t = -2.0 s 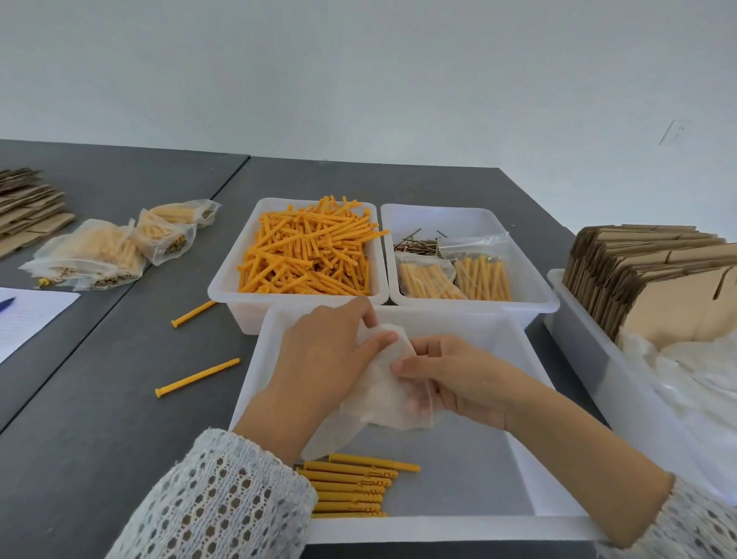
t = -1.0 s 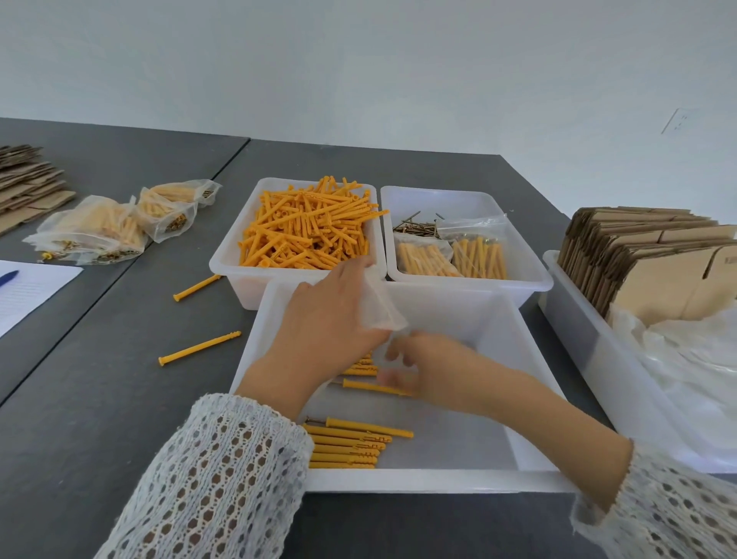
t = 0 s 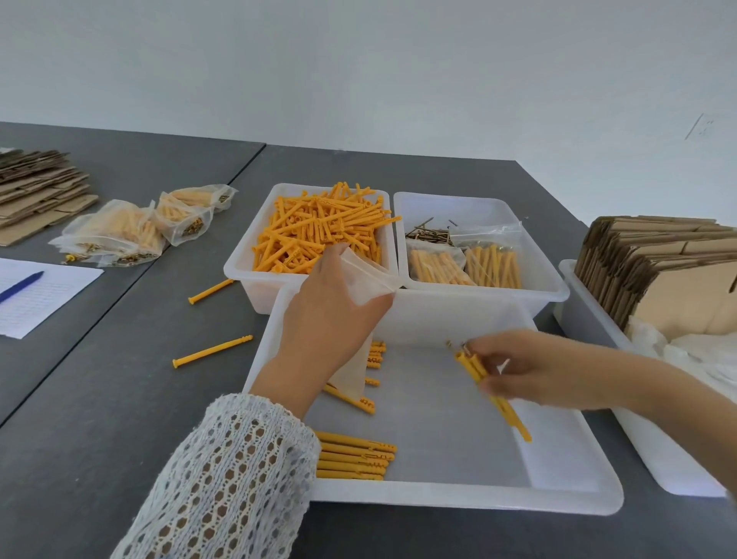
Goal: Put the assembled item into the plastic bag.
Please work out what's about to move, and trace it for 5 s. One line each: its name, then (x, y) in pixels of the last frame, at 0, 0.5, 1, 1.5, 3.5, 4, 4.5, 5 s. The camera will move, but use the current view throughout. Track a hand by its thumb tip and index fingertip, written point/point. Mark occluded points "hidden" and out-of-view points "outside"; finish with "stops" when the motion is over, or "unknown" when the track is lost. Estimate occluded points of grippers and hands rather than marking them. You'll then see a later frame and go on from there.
clear plastic zip bag: (362, 317) (400, 335) (388, 326) (339, 294) (383, 350) (388, 336) (335, 296) (343, 297)
bunch of yellow screw anchors: (492, 392) (462, 250) (378, 337) hidden hidden hidden hidden hidden
bunch of yellow screw anchors: (349, 399) (349, 399) (349, 399) (332, 385) (429, 298) (410, 348) hidden hidden
bunch of yellow screw anchors: hidden hidden hidden hidden hidden (345, 363) (325, 363) (421, 387)
left hand: (388, 288)/(347, 238) (441, 332)/(424, 269) (406, 277)/(406, 269) (348, 242)/(335, 228) (411, 297)/(416, 306) (402, 283)/(425, 284) (323, 233)/(315, 229) (325, 237)/(354, 241)
right hand: (474, 384)/(479, 383) (459, 245)/(460, 254) (434, 246)/(427, 260) (329, 387)/(336, 374) (407, 295)/(433, 311) (437, 260)/(415, 265) (343, 354)/(340, 341) (415, 397)/(426, 381)

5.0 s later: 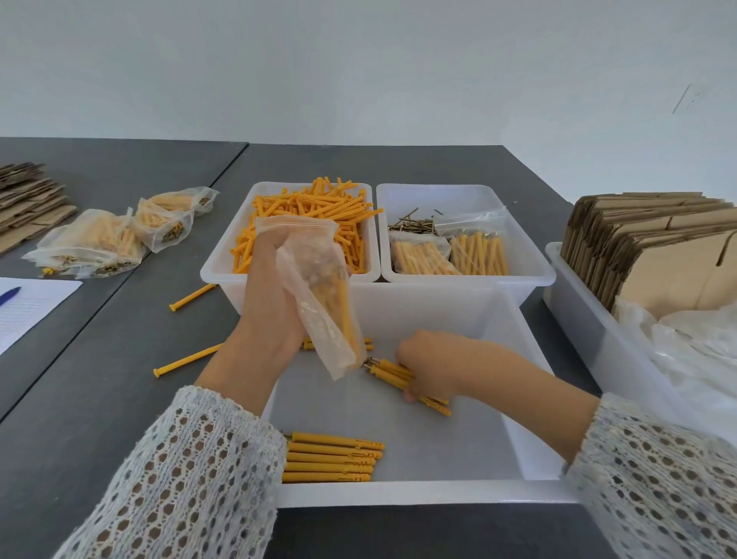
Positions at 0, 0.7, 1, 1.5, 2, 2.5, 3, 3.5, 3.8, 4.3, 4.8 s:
clear plastic zip bag: (320, 295) (344, 329) (344, 329) (355, 345) (365, 351) (364, 344) (356, 343) (358, 345) (367, 358) (364, 358) (329, 297)
bunch of yellow screw anchors: (405, 383) (427, 376) (424, 377) (444, 324) (441, 228) (370, 372) hidden hidden hidden hidden hidden
bunch of yellow screw anchors: hidden hidden hidden (436, 389) (436, 389) (436, 389) (430, 386) (434, 298) (446, 263) (382, 374) hidden
left hand: (296, 235)/(328, 237) (351, 275)/(362, 276) (350, 275)/(362, 276) (372, 290)/(391, 296) (385, 300)/(410, 298) (374, 289)/(398, 289) (369, 288)/(389, 290) (373, 291)/(390, 299) (383, 299)/(409, 308) (387, 298)/(422, 296) (321, 244)/(343, 244)
right hand: (403, 392)/(414, 375) (420, 379)/(445, 378) (432, 380)/(448, 381) (424, 314)/(433, 328) (422, 225)/(420, 239) (422, 251)/(407, 279) (404, 366)/(427, 377) (426, 264)/(433, 289) (451, 238)/(436, 254) (401, 265)/(380, 306) (393, 381)/(406, 379)

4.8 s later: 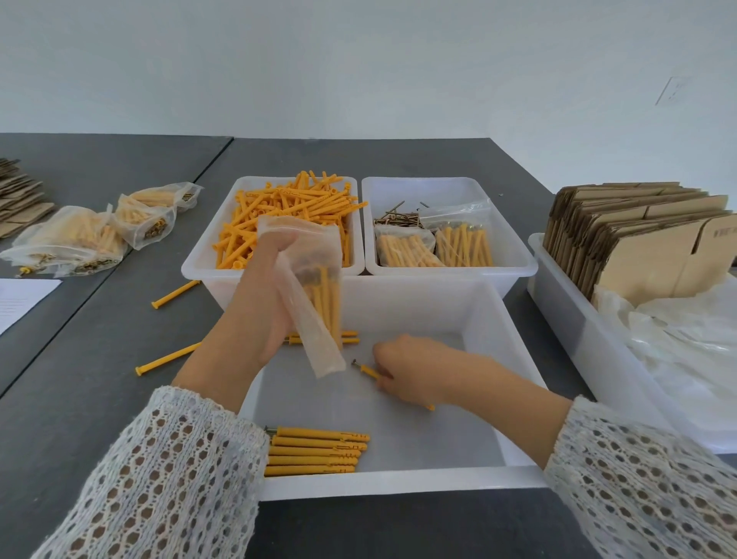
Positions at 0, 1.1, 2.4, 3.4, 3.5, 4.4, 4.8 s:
clear plastic zip bag: (311, 290) (272, 277) (304, 289) (314, 298) (329, 308) (341, 322) (316, 306)
bunch of yellow screw anchors: (394, 385) (401, 367) hidden hidden hidden hidden hidden
bunch of yellow screw anchors: (318, 441) (318, 441) (318, 441) (404, 360) (408, 302) (347, 340) hidden
bunch of yellow screw anchors: (311, 464) (311, 464) (311, 464) (311, 464) (311, 464) (311, 464) (294, 458)
left hand: (302, 237)/(324, 237) (242, 223)/(261, 226) (290, 236)/(309, 243) (305, 244)/(312, 250) (331, 252)/(340, 262) (348, 277)/(347, 253) (314, 257)/(295, 246)
right hand: (378, 374)/(391, 371) (403, 355)/(410, 363) (364, 340)/(377, 359) (381, 351)/(402, 356) (387, 282)/(401, 294) (407, 276)/(412, 303) (297, 465)/(313, 443)

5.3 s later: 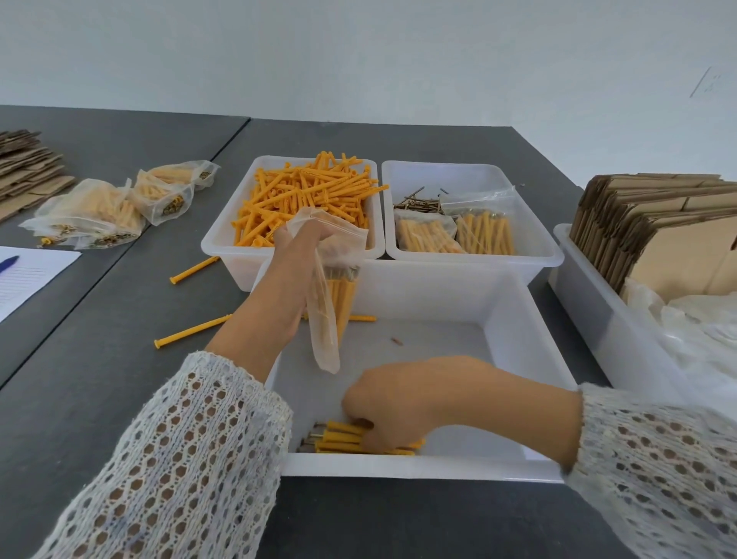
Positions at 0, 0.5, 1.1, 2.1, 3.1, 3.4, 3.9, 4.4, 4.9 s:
clear plastic zip bag: (333, 286) (345, 287) (355, 296) (340, 273) (354, 291) (353, 294) (323, 266) (305, 269) (314, 278)
bunch of yellow screw anchors: (359, 436) (449, 247) (376, 237) hidden hidden hidden hidden hidden hidden
bunch of yellow screw anchors: hidden (370, 448) (370, 448) (356, 439) (388, 176) (346, 294) hidden hidden hidden
bunch of yellow screw anchors: hidden hidden hidden hidden (370, 437) (370, 437) (359, 425) (347, 325) (408, 368)
left hand: (333, 233)/(313, 226) (353, 238)/(324, 226) (369, 250)/(349, 222) (319, 221)/(306, 217) (365, 241)/(332, 223) (365, 240)/(338, 222) (309, 218)/(264, 204) (282, 222)/(242, 214) (305, 228)/(274, 207)
right hand: (358, 430)/(381, 422) (445, 250)/(447, 259) (388, 230)/(375, 248) (357, 446)/(367, 417) (385, 166)/(387, 178) (355, 200)/(370, 228) (362, 439)/(363, 418) (342, 320)/(336, 307) (400, 352)/(394, 348)

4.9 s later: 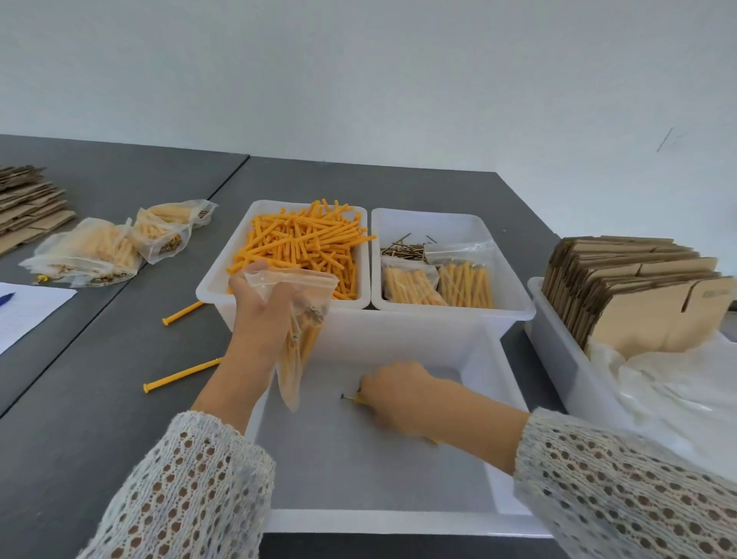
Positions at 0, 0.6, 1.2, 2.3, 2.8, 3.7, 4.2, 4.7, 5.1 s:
clear plastic zip bag: (302, 328) (387, 351) (400, 370) (390, 396) (387, 400) (398, 334) (390, 383) (377, 366) (369, 371)
bunch of yellow screw anchors: (389, 415) (439, 257) (423, 296) (389, 361) (396, 374) hidden hidden hidden hidden
left hand: (296, 283)/(267, 262) (404, 324)/(394, 286) (410, 337)/(407, 303) (384, 374)/(403, 364) (395, 374)/(392, 386) (397, 266)/(390, 278) (371, 371)/(349, 372) (339, 329)/(350, 310) (330, 327)/(335, 328)
right hand: (382, 399)/(377, 394) (437, 246)/(438, 250) (415, 294)/(416, 299) (395, 360)/(375, 356) (397, 369)/(380, 368) (442, 300)/(434, 300) (423, 341)/(425, 343) (430, 337)/(436, 325) (419, 337)/(419, 341)

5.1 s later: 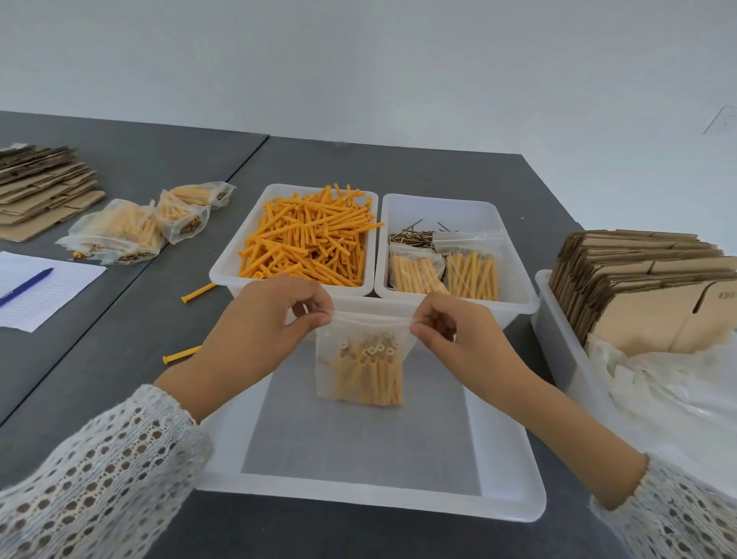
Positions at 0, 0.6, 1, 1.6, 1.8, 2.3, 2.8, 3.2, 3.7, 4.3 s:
left hand: (328, 314)/(332, 315) (331, 315)/(333, 316) (344, 318)/(346, 314) (350, 314)/(350, 316) (338, 308)/(340, 309) (340, 308)/(338, 310) (333, 308)/(334, 310) (326, 307)/(329, 307) (332, 306)/(334, 307) (373, 304)/(375, 303)
right hand: (414, 327)/(413, 331) (390, 324)/(390, 314) (377, 318)/(375, 324) (356, 315)/(366, 316) (363, 311)/(366, 314) (373, 306)/(373, 312) (415, 310)/(415, 316) (411, 317)/(413, 322) (411, 314)/(411, 314) (412, 313)/(412, 312)

